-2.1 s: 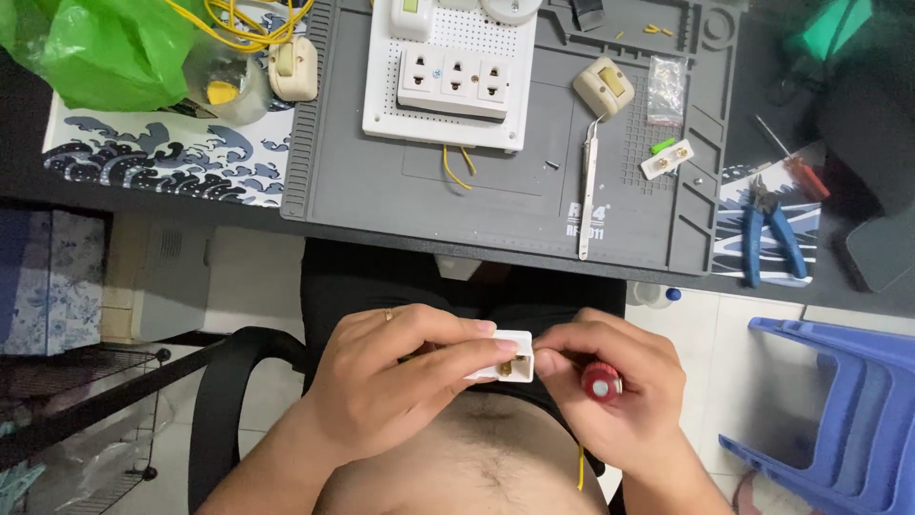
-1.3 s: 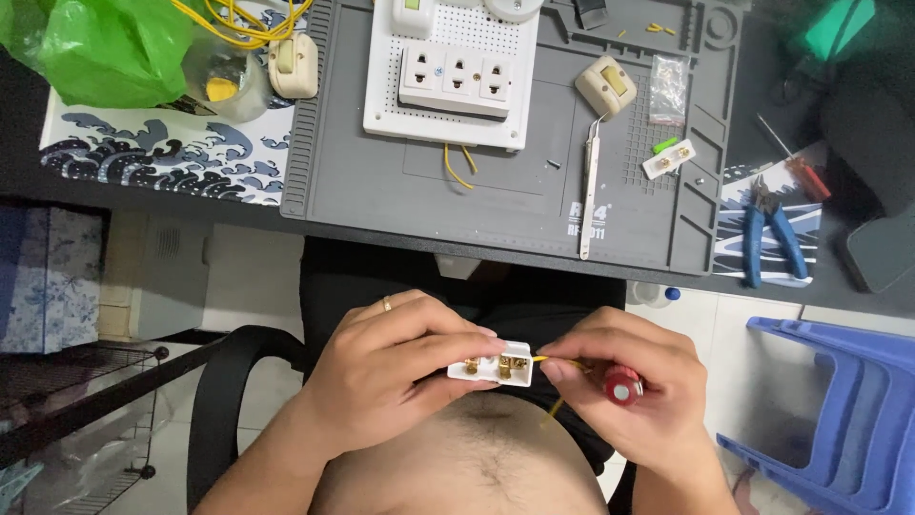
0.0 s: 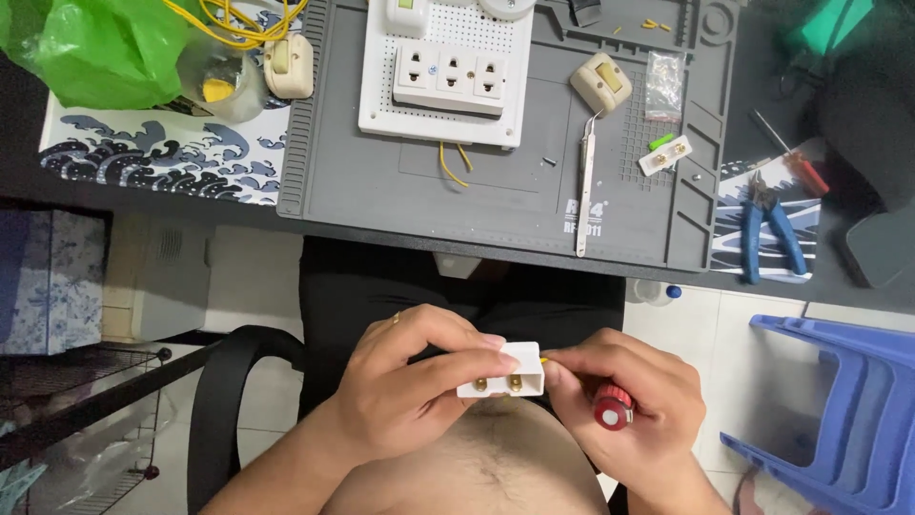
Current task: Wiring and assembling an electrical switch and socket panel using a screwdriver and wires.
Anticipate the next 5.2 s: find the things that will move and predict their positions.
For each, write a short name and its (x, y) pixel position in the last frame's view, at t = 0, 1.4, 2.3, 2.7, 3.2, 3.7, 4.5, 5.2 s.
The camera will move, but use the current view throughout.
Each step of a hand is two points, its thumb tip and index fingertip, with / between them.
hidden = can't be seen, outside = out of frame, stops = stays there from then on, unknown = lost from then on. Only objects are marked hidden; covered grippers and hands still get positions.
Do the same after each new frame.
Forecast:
white fuse holder with brass terminals: (500, 370) (476, 203) (483, 223) (485, 224) (483, 226) stops
short yellow wire: (546, 360) (521, 238) (517, 262) stops
red screwdriver with clear neck and red shaft: (612, 406) (563, 224) (576, 239) (561, 219) (549, 218) (540, 212) (536, 224) (533, 226)
left hand: (476, 350)/(508, 361) (475, 227)/(485, 184) (516, 231)/(495, 217) (509, 229)/(494, 213) (508, 230)/(491, 214) (500, 233)/(485, 216) stops
right hand: (545, 363)/(547, 367) (532, 221)/(526, 203) (556, 240)/(587, 221) (539, 224)/(567, 208) (566, 234)/(572, 197) (514, 218)/(620, 216) (568, 240)/(580, 226) (541, 239)/(586, 231)

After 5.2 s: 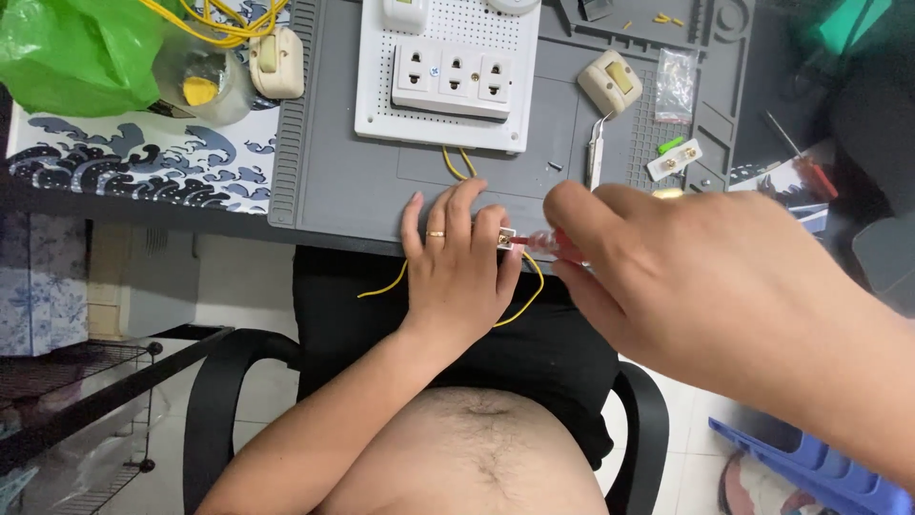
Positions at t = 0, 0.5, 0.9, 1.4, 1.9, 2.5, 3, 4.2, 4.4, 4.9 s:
white fuse holder with brass terminals: (489, 236) (489, 235) (488, 236) (489, 237) (494, 242) (490, 239) (492, 237) (498, 233) (498, 233) (531, 299)
short yellow wire: (542, 285) (542, 285) (542, 285) (542, 285) (542, 285) (542, 285) (542, 285) (542, 285) (542, 285) (565, 373)
red screwdriver with clear neck and red shaft: (558, 243) (558, 239) (554, 231) (550, 240) (552, 248) (535, 256) (541, 254) (796, 178) (790, 185) (790, 185)
left hand: (512, 243)/(497, 227) (509, 245)/(497, 226) (507, 244)/(496, 225) (524, 249)/(497, 225) (530, 248)/(500, 229) (518, 246)/(500, 218) (524, 243)/(503, 225) (476, 256)/(462, 204) (483, 255)/(474, 212) (507, 301)/(514, 266)
right hand: (566, 257)/(614, 250) (545, 251)/(629, 249) (535, 244)/(632, 238) (534, 259)/(609, 237) (547, 269)/(604, 239) (578, 249)/(595, 262) (585, 256)/(600, 267) (734, 223)/(744, 202) (575, 277)/(578, 258) (569, 316)/(550, 305)

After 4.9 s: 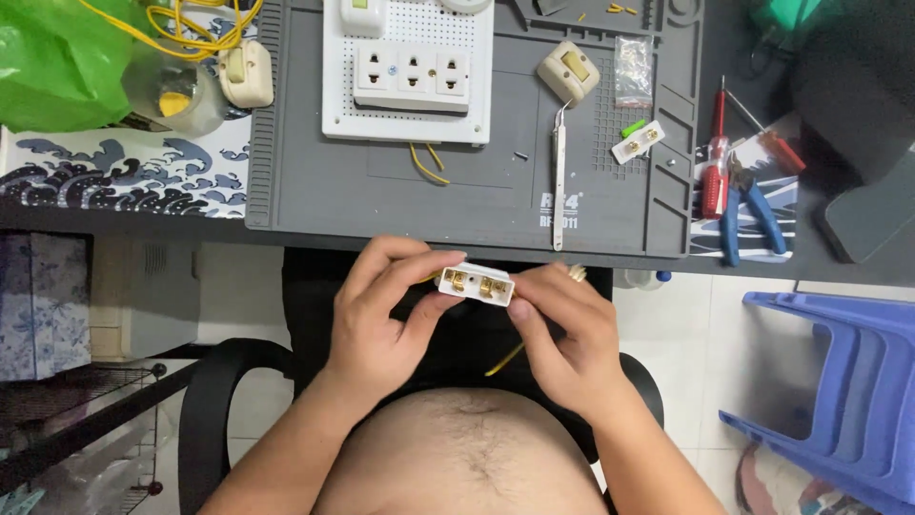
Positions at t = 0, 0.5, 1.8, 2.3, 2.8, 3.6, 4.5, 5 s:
white fuse holder with brass terminals: (476, 283) (449, 314) (422, 373) (437, 422) (433, 430) (263, 343) (447, 327) (406, 322)
short yellow wire: (513, 353) (474, 354) (491, 356) (495, 397) (485, 398) (377, 403) (502, 339) (467, 357)
left hand: (453, 287)/(455, 252) (471, 378)/(460, 242) (392, 439)/(477, 337) (442, 472)/(469, 395) outside/(466, 393) (207, 414)/(319, 310) (438, 375)/(481, 297) (363, 367)/(445, 272)
right hand: (514, 298)/(496, 288) (467, 362)/(466, 355) (490, 363)/(474, 354) (501, 406)/(479, 384) (485, 409)/(470, 384) (582, 361)/(562, 356) (502, 357)/(471, 378) (458, 373)/(445, 392)

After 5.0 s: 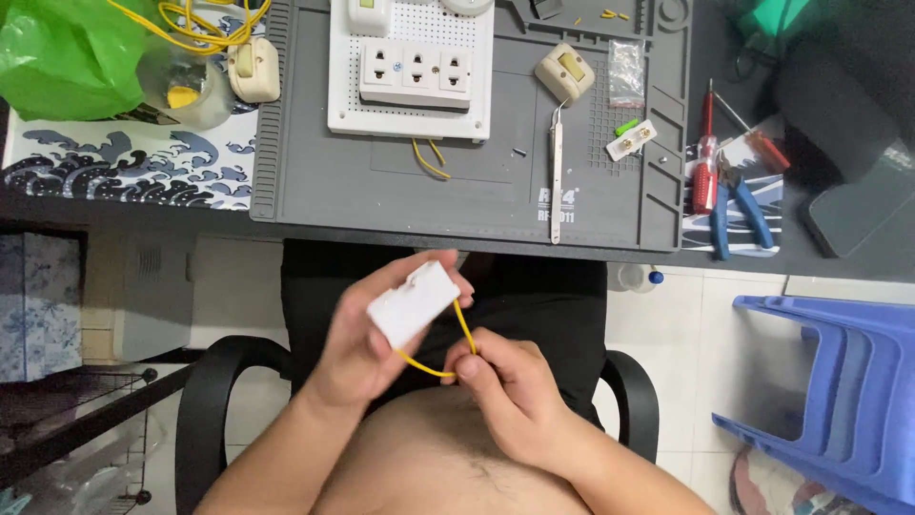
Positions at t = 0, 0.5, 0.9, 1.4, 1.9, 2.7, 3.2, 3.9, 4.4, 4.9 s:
white fuse holder with brass terminals: (413, 303) (463, 342) (489, 356) (639, 290) (690, 294) (614, 334) (606, 350) (614, 362) (662, 376) (647, 375)
short yellow wire: (470, 342) (447, 342) (428, 342) (543, 325) (581, 341) (531, 388) (530, 414) (525, 388) (538, 366) (544, 401)
white switch and socket panel: (412, 43) (412, 43) (412, 43) (412, 43) outside (416, 233) (421, 220) (447, 228) (420, 230) (363, 205)
left hand: (374, 341)/(449, 258) (463, 381)/(468, 285) (472, 374)/(483, 226) (489, 114)/outside (415, 123)/outside (425, 320)/(387, 249) (432, 322)/(405, 284) (454, 316)/(418, 250) (340, 323)/(319, 221) (267, 210)/(332, 174)
right hand: (462, 357)/(449, 377) (484, 298)/(476, 267) (508, 360)/(499, 326) (654, 314)/(634, 278) (707, 320)/(689, 283) (614, 356)/(606, 293) (598, 356)/(583, 340) (571, 357)/(570, 355) (634, 374)/(607, 363) (607, 354)/(592, 358)

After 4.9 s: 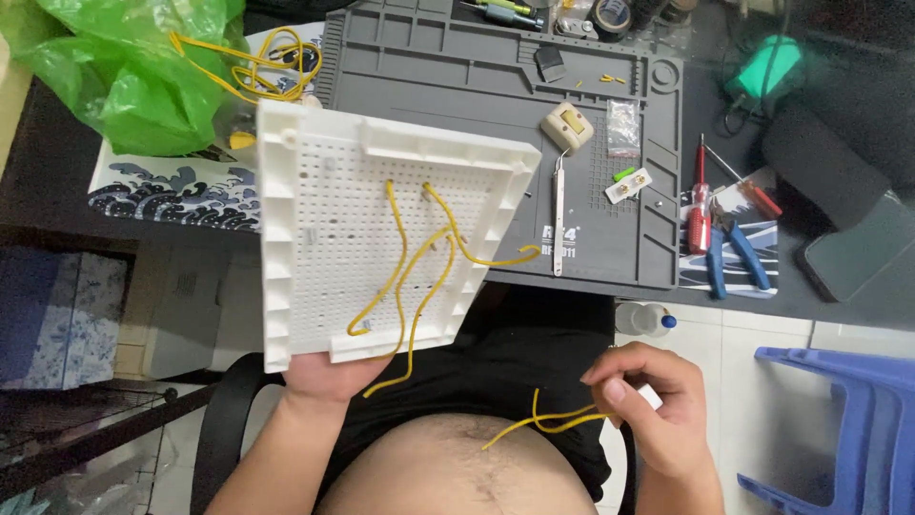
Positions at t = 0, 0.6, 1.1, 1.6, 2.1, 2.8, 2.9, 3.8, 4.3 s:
white fuse holder with brass terminals: (642, 401) (658, 405) (596, 393) (598, 360) (581, 358) (587, 381) (589, 380) (608, 362) (719, 312)
short yellow wire: (545, 422) (542, 411) (518, 348) (518, 353) (519, 346) (522, 330) (524, 329) (510, 343) (743, 204)
white switch and socket panel: (389, 236) (430, 253) (449, 275) (448, 272) (448, 272) (447, 275) (447, 275) (439, 273) (384, 245)
left hand: (308, 237)/(365, 209) (449, 341)/(423, 301) (466, 350)/(457, 315) (465, 345)/(458, 315) (465, 344)/(452, 310) (465, 344)/(448, 308) (467, 344)/(446, 306) (461, 346)/(408, 310) (414, 326)/(323, 282)
right hand: (604, 379)/(591, 383) (634, 410)/(624, 413) (552, 368)/(553, 366) (561, 342)/(550, 336) (550, 329)/(547, 329) (557, 344)/(557, 347) (558, 344)/(557, 345) (572, 354)/(564, 345) (706, 289)/(702, 275)

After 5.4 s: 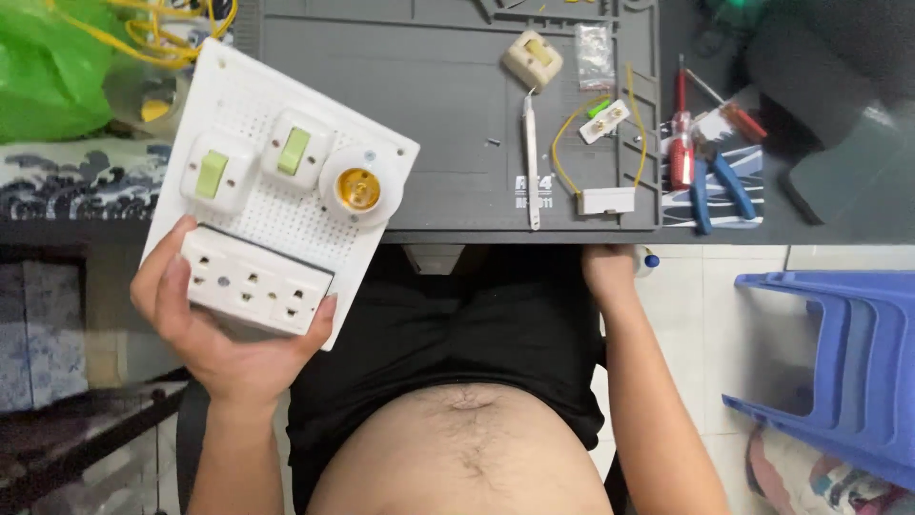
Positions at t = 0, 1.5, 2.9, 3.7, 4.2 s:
red screwdriver with clear neck and red shaft: (681, 130) (725, 62) (352, 206) (359, 185) (382, 183)
white switch and socket panel: (274, 193) (358, 202) (351, 205) (347, 205) (343, 208)
left hand: (327, 290)/(177, 265) (401, 293)/(296, 219) (396, 292)/(307, 215) (398, 287)/(315, 205) (397, 288)/(314, 207)
right hand: (524, 281)/(498, 277) (712, 78)/(716, 103) (371, 188)/(392, 208) (380, 183)/(382, 176) (388, 177)/(422, 179)

